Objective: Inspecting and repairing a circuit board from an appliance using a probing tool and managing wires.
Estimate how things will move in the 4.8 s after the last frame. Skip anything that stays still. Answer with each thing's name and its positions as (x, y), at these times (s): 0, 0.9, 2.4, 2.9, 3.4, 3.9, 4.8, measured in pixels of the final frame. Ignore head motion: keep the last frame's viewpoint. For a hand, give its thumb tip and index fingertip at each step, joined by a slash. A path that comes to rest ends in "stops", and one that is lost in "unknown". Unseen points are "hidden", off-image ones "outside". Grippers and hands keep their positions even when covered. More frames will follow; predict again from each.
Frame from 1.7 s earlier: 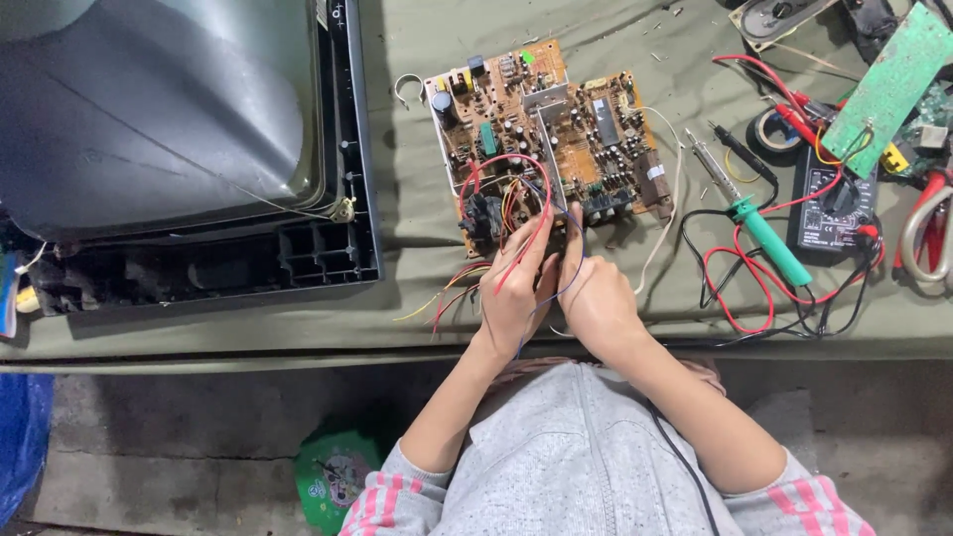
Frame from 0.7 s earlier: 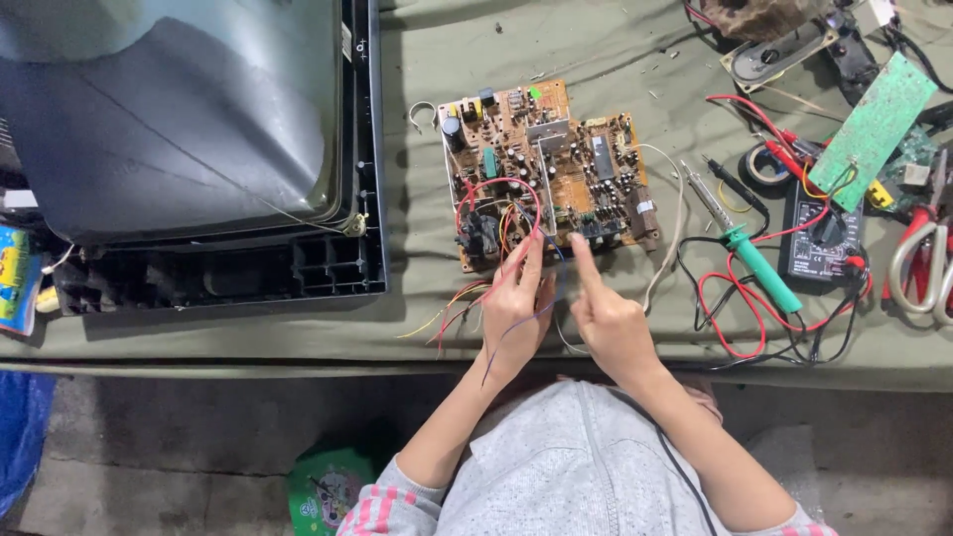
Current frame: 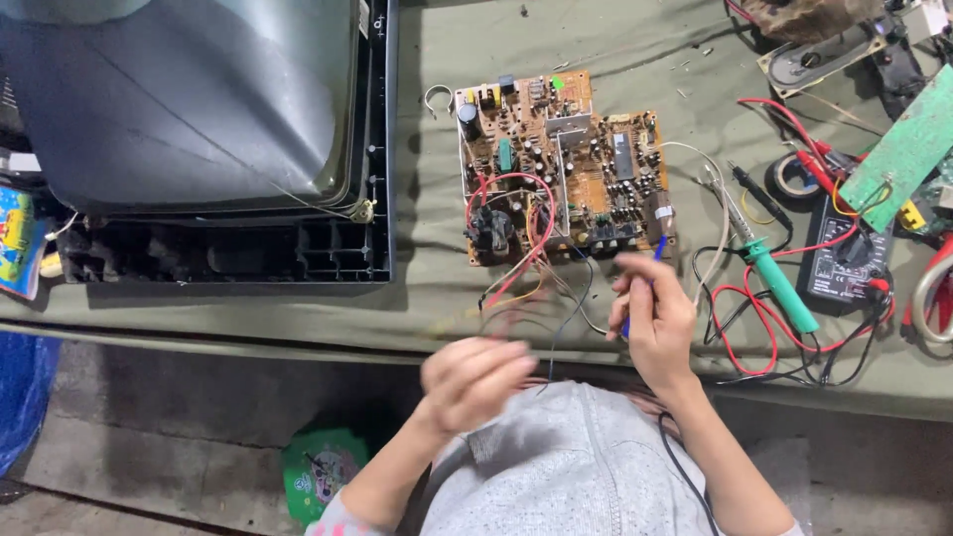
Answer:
brown circuit board: (561, 168) (548, 157) (546, 136) stops
blue tester screwdriver: (645, 287) (596, 308) (557, 254) (570, 243) (570, 248) (553, 258) (572, 245)
left hand: (516, 367)/(535, 357) (553, 246)/(545, 229) (543, 226)/(542, 226) (534, 225)/(540, 225) stops
right hand: (644, 279)/(630, 256) (594, 324)/(574, 285) (546, 251)/(556, 266) (571, 234)/(564, 264) (572, 243)/(563, 276) (557, 254)/(558, 277) (575, 232)/(565, 267)

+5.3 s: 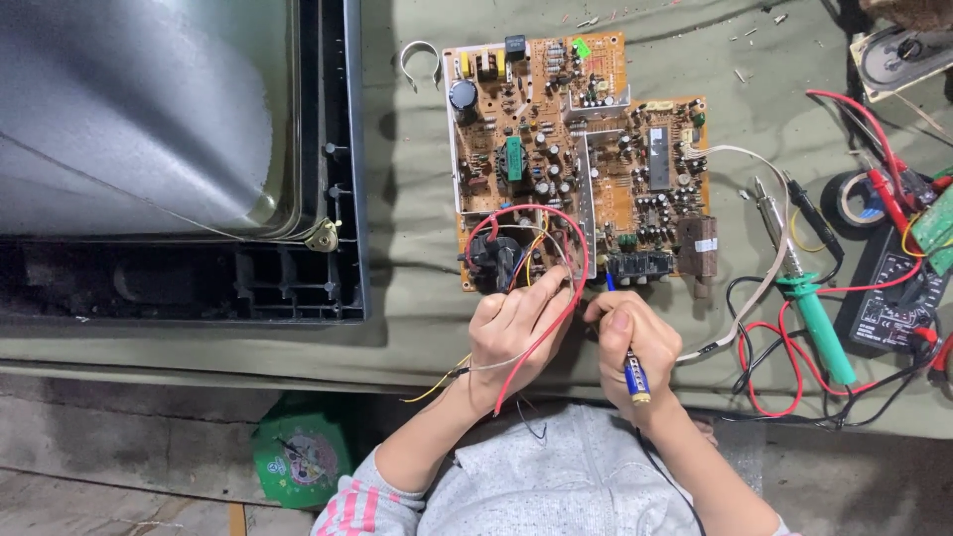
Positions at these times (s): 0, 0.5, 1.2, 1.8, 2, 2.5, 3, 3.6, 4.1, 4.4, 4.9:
blue tester screwdriver: (624, 335) (602, 339) (618, 336) (627, 335) (602, 358) (591, 336) (595, 337) (597, 349) (611, 342) (610, 339) (606, 333)
right hand: (624, 306)/(603, 343) (588, 321)/(586, 340) (610, 309)/(592, 336) (620, 317)/(603, 345) (583, 338)/(587, 349) (574, 324)/(586, 327) (576, 322)/(584, 334) (572, 337)/(587, 344) (597, 326)/(595, 338) (598, 321)/(592, 338) (591, 316)/(590, 334)

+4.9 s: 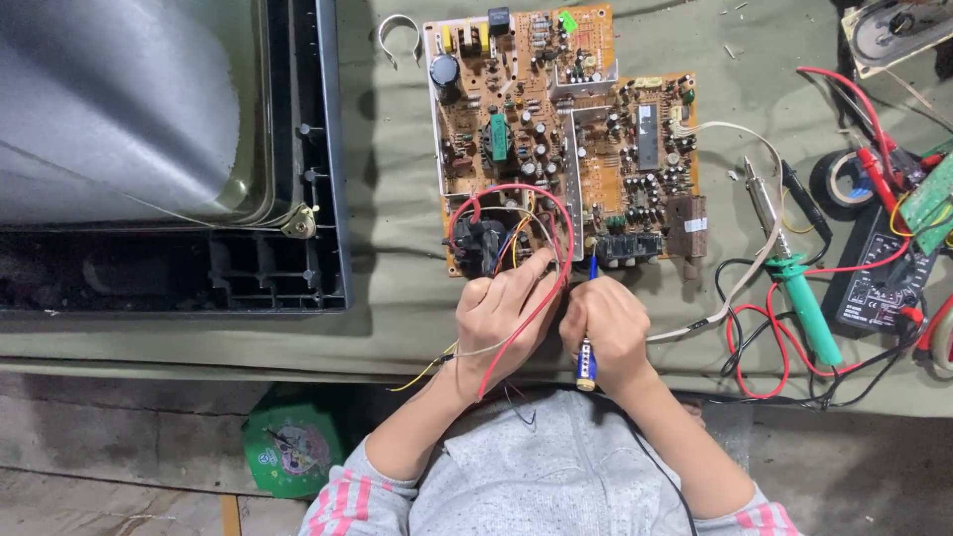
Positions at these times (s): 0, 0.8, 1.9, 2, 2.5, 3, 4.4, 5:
brown circuit board: (566, 141) (568, 144) (579, 161) (581, 161) (588, 183) (591, 188) (582, 173) (584, 174)
blue tester screwdriver: (590, 320) (590, 311) (587, 326) (588, 326) (698, 357) (714, 318) (710, 314) (705, 317)
left hand: (562, 279)/(557, 272) (567, 289)/(564, 277) (566, 300)/(566, 289) (566, 300)/(566, 290) (589, 327)/(590, 321) (611, 272)/(606, 272) (613, 255)/(609, 253) (575, 369)/(583, 373)
right hand: (575, 303)/(574, 321) (575, 291)/(576, 296) (569, 309)/(577, 324) (570, 312)/(578, 327) (693, 351)/(657, 353) (670, 295)/(675, 273) (671, 299)/(667, 272) (669, 300)/(664, 274)

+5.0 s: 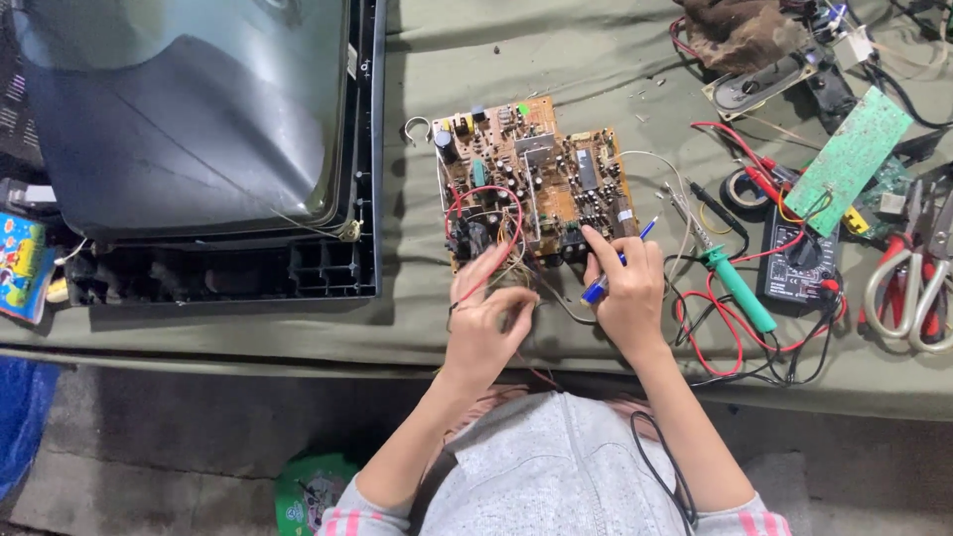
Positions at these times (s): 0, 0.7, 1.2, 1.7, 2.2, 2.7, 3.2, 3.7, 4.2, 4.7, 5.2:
blue tester screwdriver: (621, 261) (573, 248) (594, 269) (582, 320) (612, 301) (610, 303) (634, 322) (661, 379) (603, 333) (605, 339) (780, 311)
bundle of coloured wires: (506, 261) (506, 261) (506, 261) (506, 261) (506, 261) (506, 261) (519, 275) (415, 259) (478, 310) (499, 316) (411, 312)
white cable: (682, 246) (682, 246) (682, 246) (682, 246) (682, 246) (682, 246) (714, 237) (520, 212) (550, 276) (589, 286) (699, 242)
left hand: (531, 305)/(534, 302) (513, 343)/(511, 332) (516, 323)/(520, 317) (516, 321)/(520, 315) (417, 401)/(413, 392) (438, 298)/(414, 253) (542, 254)/(537, 256) (421, 224)/(441, 216) (467, 336)/(490, 312) (520, 357)/(525, 350) (370, 304)/(396, 288)
right hand: (595, 253)/(584, 229) (551, 241)/(548, 246) (560, 261)/(552, 257) (543, 320)/(534, 313) (593, 280)/(579, 278) (590, 284)/(575, 282) (611, 304)/(602, 298) (623, 368)/(619, 348) (586, 322)/(565, 308) (564, 319)/(563, 306) (753, 297)/(736, 272)

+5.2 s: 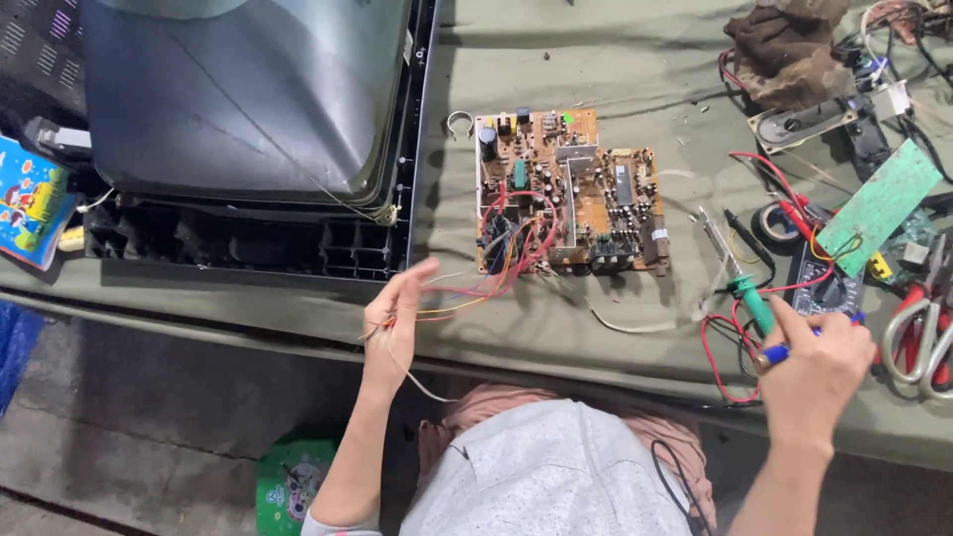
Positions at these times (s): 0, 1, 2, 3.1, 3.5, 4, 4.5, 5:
blue tester screwdriver: (812, 339) (558, 296) (631, 296) (652, 282) (650, 271) (659, 233) (652, 180) (638, 199)
bundle of coloured wires: (439, 301) (493, 316) (464, 222) (479, 206) (479, 206) (483, 213) stops
left hand: (417, 284)/(441, 272) (504, 310)/(473, 256) (506, 205)/(490, 174) (506, 178)/(514, 194) (511, 173)/(522, 188) (512, 179)/(525, 196) stops
right hand: (784, 323)/(771, 297) (517, 296)/(516, 284) (598, 303)/(590, 276) (639, 260)/(637, 261) (637, 250)/(642, 247) (625, 214)/(635, 215) (627, 188)/(621, 193) (613, 204)/(614, 205)

